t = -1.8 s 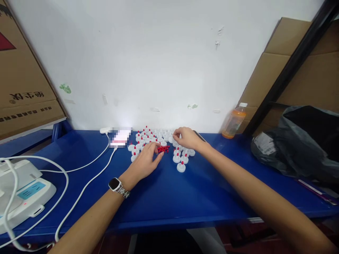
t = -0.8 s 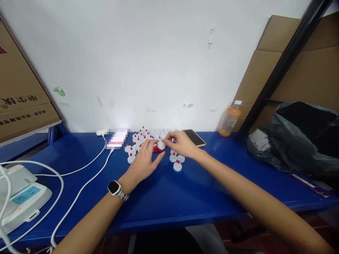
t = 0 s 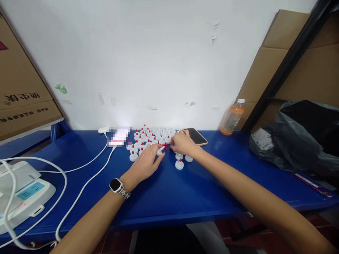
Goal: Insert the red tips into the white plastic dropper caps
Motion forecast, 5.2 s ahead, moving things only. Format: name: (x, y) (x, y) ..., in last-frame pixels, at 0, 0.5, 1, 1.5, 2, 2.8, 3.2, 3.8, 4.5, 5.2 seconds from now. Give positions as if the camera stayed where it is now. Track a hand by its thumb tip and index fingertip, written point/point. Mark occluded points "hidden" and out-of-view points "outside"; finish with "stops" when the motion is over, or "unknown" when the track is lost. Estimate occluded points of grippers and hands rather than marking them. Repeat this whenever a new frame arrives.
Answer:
white plastic dropper cap: (160, 151) (159, 151) (158, 149) (158, 148) (156, 143) hidden hidden hidden hidden hidden
small red tip: hidden (170, 145) (161, 144) (161, 145) hidden hidden hidden hidden hidden hidden
white plastic dropper cap: hidden hidden hidden hidden hidden (162, 141) (153, 144) (154, 150) stops
left hand: (164, 154)/(163, 149) (163, 154)/(162, 149) (162, 152)/(162, 149) (161, 152)/(161, 149) (165, 153)/(160, 139) (158, 150)/(157, 149) (158, 149)/(156, 141) (157, 154)/(156, 155) (159, 152)/(158, 153) (160, 154)/(159, 156)
right hand: (172, 146)/(173, 146) (172, 144)/(174, 147) (162, 141)/(162, 144) (162, 145)/(163, 150) (170, 133)/(171, 137) (161, 138)/(164, 138) (155, 138)/(157, 141) (158, 140)/(161, 140) (157, 141)/(160, 143) (158, 146)/(162, 150)

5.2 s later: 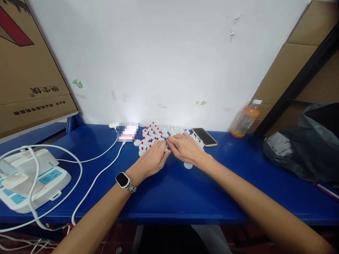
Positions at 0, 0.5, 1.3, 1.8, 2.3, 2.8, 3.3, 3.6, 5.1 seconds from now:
white plastic dropper cap: (166, 147) (161, 138) (153, 142) hidden hidden hidden hidden hidden hidden
white plastic dropper cap: hidden hidden (167, 134) (157, 141) (153, 140) (164, 145) (165, 145) (166, 145) (140, 136)
small red tip: hidden hidden hidden hidden hidden (168, 140) (168, 140) (167, 140) (143, 132)
left hand: (170, 151)/(168, 153) (168, 145)/(166, 131) (159, 140)/(160, 140) (161, 144)/(161, 138) (156, 143)/(157, 139) (167, 149)/(166, 150) (167, 149)/(168, 149) (169, 149)/(169, 149) (142, 135)/(144, 137)
right hand: (169, 143)/(171, 147) (171, 132)/(171, 134) (164, 132)/(166, 131) (161, 134)/(160, 137) (160, 144)/(160, 144) (168, 140)/(167, 142) (169, 140)/(168, 141) (167, 139)/(167, 141) (162, 144)/(161, 146)

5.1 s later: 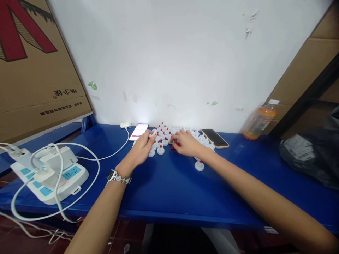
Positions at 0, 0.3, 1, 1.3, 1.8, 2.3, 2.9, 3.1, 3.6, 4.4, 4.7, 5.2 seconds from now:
white plastic dropper cap: hidden (160, 139) (179, 149) (177, 147) (177, 147) (178, 147) (163, 145) (161, 149) hidden hidden hidden hidden
white plastic dropper cap: hidden hidden hidden hidden hidden hidden hidden hidden hidden (174, 130) (174, 134) (179, 146)
left hand: (155, 135)/(156, 137) (162, 139)/(163, 140) (182, 153)/(178, 150) (180, 150)/(177, 149) (180, 152)/(178, 148) (181, 153)/(180, 150) (167, 149)/(168, 147) (163, 147)/(167, 148) (165, 145)/(168, 145) (171, 137)/(172, 138) (176, 141)/(173, 130) (181, 151)/(182, 146)
right hand: (173, 144)/(172, 146) (172, 148)/(172, 146) (178, 139)/(178, 141) (177, 139)/(181, 144) (178, 142)/(182, 149) (178, 141)/(180, 148) (183, 127)/(182, 128) (176, 127)/(176, 128) (181, 133)/(180, 134) (174, 128)/(175, 129) (176, 130)/(177, 133) (187, 149)/(186, 148)

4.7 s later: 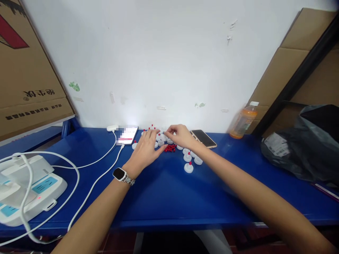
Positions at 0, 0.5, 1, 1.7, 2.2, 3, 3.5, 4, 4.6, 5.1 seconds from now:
white plastic dropper cap: (163, 137) (168, 149) (168, 148) (168, 145) (168, 144) hidden hidden hidden hidden hidden
small red tip: hidden (175, 147) (176, 143) (172, 140) (170, 140) hidden hidden hidden hidden hidden
white plastic dropper cap: hidden hidden hidden hidden hidden hidden (162, 132) (161, 140) (163, 147) (165, 147)
left hand: (165, 144)/(162, 133) (170, 154)/(171, 149) (170, 153)/(171, 148) (172, 148)/(172, 144) (171, 148)/(172, 144) (155, 140)/(157, 142) (160, 144)/(161, 145) (165, 147)/(164, 136) (166, 152)/(166, 146) (168, 151)/(167, 149)
right hand: (165, 132)/(166, 136) (177, 151)/(175, 150) (175, 142)/(176, 143) (172, 139)/(174, 140) (170, 139)/(172, 147) (165, 135)/(162, 134) (161, 129)/(163, 129) (165, 134)/(165, 137) (173, 149)/(174, 152) (170, 139)/(170, 141)

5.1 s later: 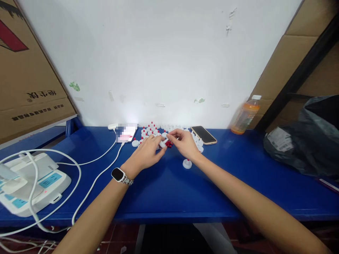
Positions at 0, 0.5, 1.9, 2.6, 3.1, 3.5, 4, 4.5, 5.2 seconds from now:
white plastic dropper cap: hidden hidden hidden (159, 124) (157, 124) (155, 137) (151, 139) (157, 138) (163, 140)
left hand: (166, 147)/(165, 145) (167, 147)/(166, 145) (157, 139)/(156, 131) (155, 139)/(155, 141) (154, 138)/(152, 132) (156, 140)/(156, 136) (152, 140)/(153, 137) (159, 141)/(159, 140) (164, 144)/(167, 141)
right hand: (168, 135)/(168, 137) (167, 133)/(169, 138) (166, 121)/(166, 124) (159, 121)/(159, 121) (158, 119)/(159, 120) (159, 138)/(158, 138) (158, 151)/(159, 151) (163, 139)/(165, 141) (167, 132)/(169, 136)

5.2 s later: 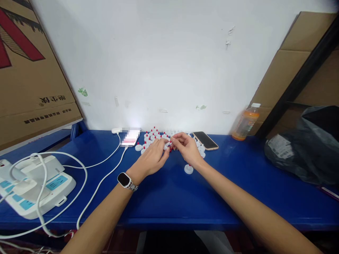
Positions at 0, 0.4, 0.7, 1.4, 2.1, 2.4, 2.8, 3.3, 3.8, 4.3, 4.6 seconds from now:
white plastic dropper cap: hidden hidden hidden hidden (166, 131) (163, 133) (162, 145) (164, 145) (168, 147) stops
left hand: (168, 149)/(170, 147) (170, 151)/(171, 148) (170, 150)/(170, 138) (163, 146)/(161, 142) (163, 146)/(162, 143) (164, 145)/(161, 134) (165, 147)/(164, 146) (166, 148)/(165, 147) (172, 152)/(170, 151) stops
right hand: (172, 138)/(173, 141) (172, 144)/(172, 149) (171, 142)/(173, 149) (162, 129)/(161, 130) (166, 129)/(166, 128) (165, 129)/(167, 131) (169, 144)/(169, 146) (169, 142)/(170, 144) (171, 142)/(173, 143) stops

